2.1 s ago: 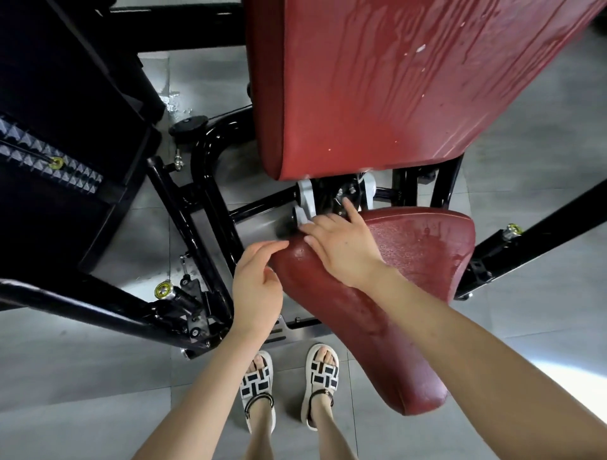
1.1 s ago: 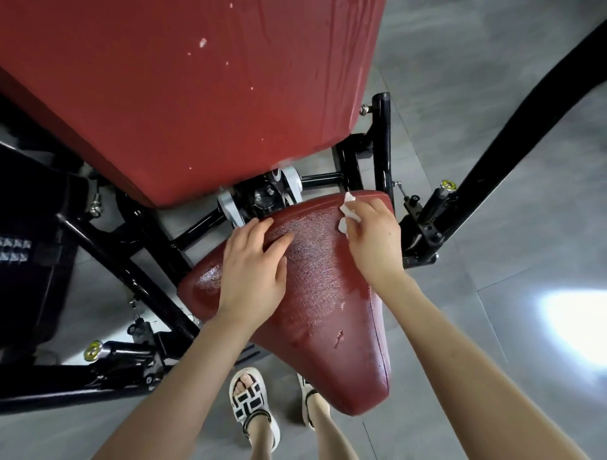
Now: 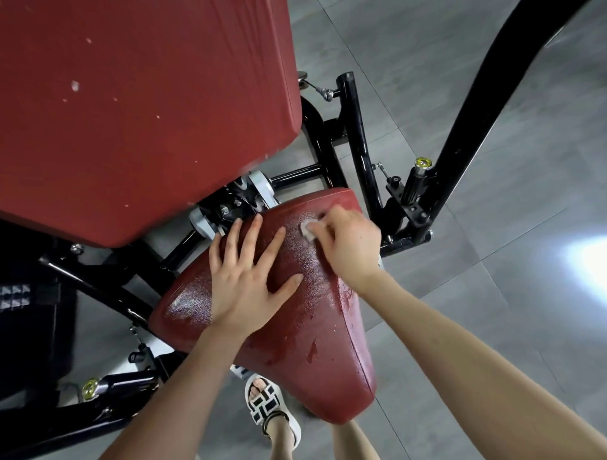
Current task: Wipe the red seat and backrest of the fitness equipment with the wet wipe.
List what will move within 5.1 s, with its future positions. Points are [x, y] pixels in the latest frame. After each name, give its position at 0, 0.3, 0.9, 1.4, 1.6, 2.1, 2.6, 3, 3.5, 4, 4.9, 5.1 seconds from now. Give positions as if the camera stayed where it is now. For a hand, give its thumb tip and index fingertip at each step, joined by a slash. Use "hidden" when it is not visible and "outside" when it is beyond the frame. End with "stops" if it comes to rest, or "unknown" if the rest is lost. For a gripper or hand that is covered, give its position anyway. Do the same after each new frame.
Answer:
white wet wipe: [309, 229] [295, 216] [342, 301] [350, 282] [353, 301] [359, 238] [349, 266] [326, 338] [301, 292] [278, 321] [231, 368] [263, 378]
left hand: [298, 272]/[279, 231] [297, 272]/[279, 232] [298, 273]/[279, 232] [323, 293]/[316, 243] [328, 294]/[313, 245] [324, 294]/[311, 248] [322, 292]/[316, 242] [265, 302]/[287, 275] [221, 362]/[249, 310] [185, 389]/[198, 333] [195, 390]/[179, 361] [205, 380]/[191, 356]
right hand: [314, 214]/[327, 226] [294, 213]/[314, 222] [340, 294]/[360, 313] [352, 273]/[362, 290] [353, 301]/[361, 307] [352, 233]/[355, 243] [346, 266]/[353, 272] [331, 336]/[330, 343] [311, 289]/[313, 294] [289, 325]/[289, 326] [235, 363]/[241, 362] [278, 370]/[271, 379]

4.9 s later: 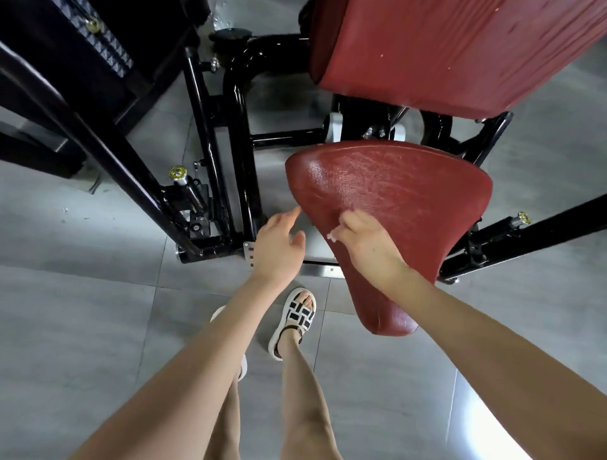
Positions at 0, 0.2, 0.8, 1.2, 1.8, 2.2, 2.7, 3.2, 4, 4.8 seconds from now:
white wet wipe: [333, 235] [342, 262] [338, 250] [364, 272] [402, 294] [426, 309] [430, 310] [436, 273] [485, 175] [403, 168]
left hand: [298, 229]/[297, 201] [307, 228]/[304, 206] [296, 233]/[300, 212] [328, 251]/[351, 235] [398, 285]/[411, 243] [395, 287]/[409, 243] [418, 265]/[433, 220] [431, 236]/[454, 171] [413, 230]/[402, 202] [300, 174]/[306, 156]
right hand: [346, 233]/[340, 238] [355, 265]/[353, 265] [354, 248]/[348, 253] [382, 268]/[368, 268] [373, 335]/[367, 325] [425, 316]/[422, 312] [426, 311]/[425, 317] [437, 278]/[440, 274] [493, 182]/[484, 177] [405, 187]/[405, 175]

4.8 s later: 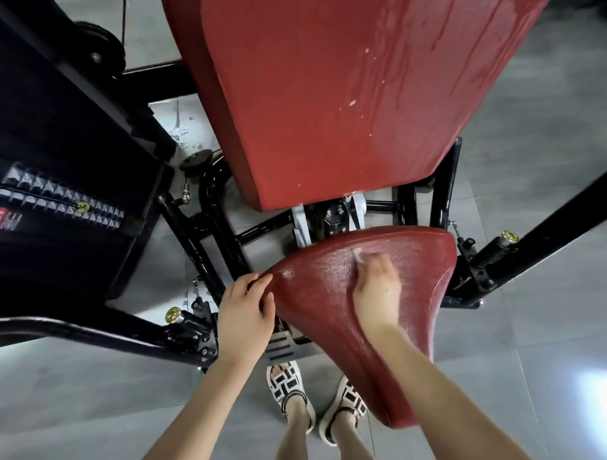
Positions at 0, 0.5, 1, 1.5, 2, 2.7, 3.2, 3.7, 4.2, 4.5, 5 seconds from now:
white wet wipe: [358, 255] [310, 265] [298, 261] [287, 258] [315, 237] [266, 271] [318, 322] [340, 359] [421, 453] [441, 400] [397, 318]
left hand: [267, 298]/[268, 278] [286, 281]/[281, 265] [303, 255]/[301, 251] [290, 258]/[289, 245] [308, 241]/[309, 236] [263, 283]/[260, 270] [323, 341]/[317, 330] [346, 370]/[340, 365] outside [429, 442]/[433, 434] [364, 335]/[345, 307]
right hand: [367, 272]/[363, 261] [314, 276]/[312, 254] [346, 251]/[345, 233] [347, 250]/[348, 231] [348, 251]/[349, 231] [346, 251]/[348, 229] [345, 255]/[347, 227] [361, 304]/[355, 276] [434, 454]/[423, 435] [452, 403]/[446, 398] [430, 336]/[398, 321]

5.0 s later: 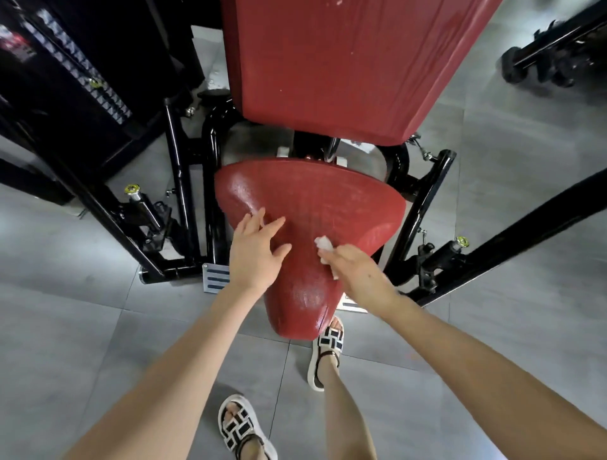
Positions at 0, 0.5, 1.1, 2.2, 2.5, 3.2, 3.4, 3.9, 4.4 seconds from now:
white wet wipe: [324, 246] [341, 249] outside hidden hidden hidden hidden hidden hidden
left hand: [287, 241]/[281, 213] [285, 207]/[282, 181] outside unknown
right hand: [348, 272]/[324, 247] [356, 259]/[336, 240] outside unknown

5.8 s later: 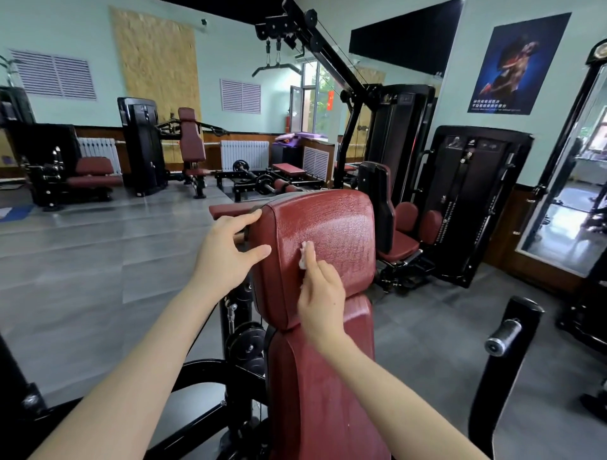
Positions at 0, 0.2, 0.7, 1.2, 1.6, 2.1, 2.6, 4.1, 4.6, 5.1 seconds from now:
white wet wipe: [303, 255] [366, 236] [263, 220] [266, 259] [261, 220] hidden hidden [352, 257] hidden hidden
left hand: [269, 246]/[261, 206] [268, 247]/[260, 206] [239, 274]/[252, 224] [239, 276]/[251, 226] [235, 273]/[252, 225] [266, 217]/[255, 190] [277, 227]/[259, 199] [265, 239]/[252, 207] [261, 257]/[251, 218] [245, 285]/[245, 246]
right hand: [315, 271]/[311, 243] [375, 248]/[373, 224] [286, 232]/[273, 209] [272, 264]/[270, 247] [268, 225]/[266, 215] [290, 179]/[285, 202] [291, 192]/[281, 201] [348, 259]/[366, 246] [330, 237]/[348, 222] [273, 237]/[280, 203]

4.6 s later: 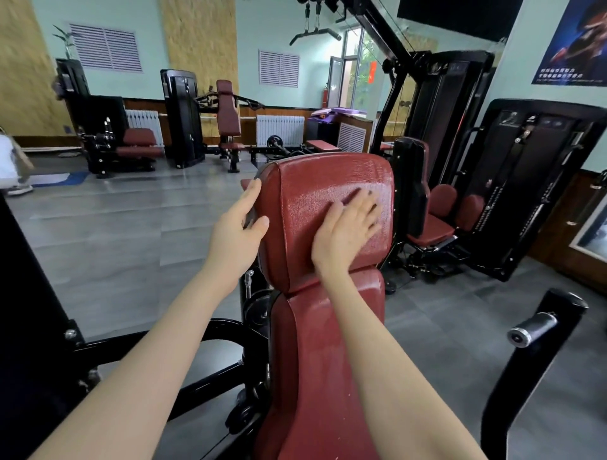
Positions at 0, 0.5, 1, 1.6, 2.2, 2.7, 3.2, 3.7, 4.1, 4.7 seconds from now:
white wet wipe: hidden hidden hidden [327, 287] [276, 307] [307, 298] [349, 306] [301, 355] [281, 344] [285, 366]
left hand: [265, 217]/[257, 176] [249, 244]/[251, 206] [220, 264]/[225, 228] [230, 281]/[239, 249] [286, 306]/[286, 282] [283, 319]/[274, 277] [272, 339]/[273, 287] [268, 340]/[272, 290] [266, 351]/[269, 299] [245, 354]/[257, 304]
right hand: [341, 204]/[363, 189] [278, 197]/[288, 163] [266, 245]/[259, 210] [337, 306]/[331, 264] [288, 316]/[280, 318] [316, 309]/[308, 291] [358, 310]/[354, 295] [312, 355]/[313, 332] [297, 342]/[294, 325] [294, 363]/[288, 345]

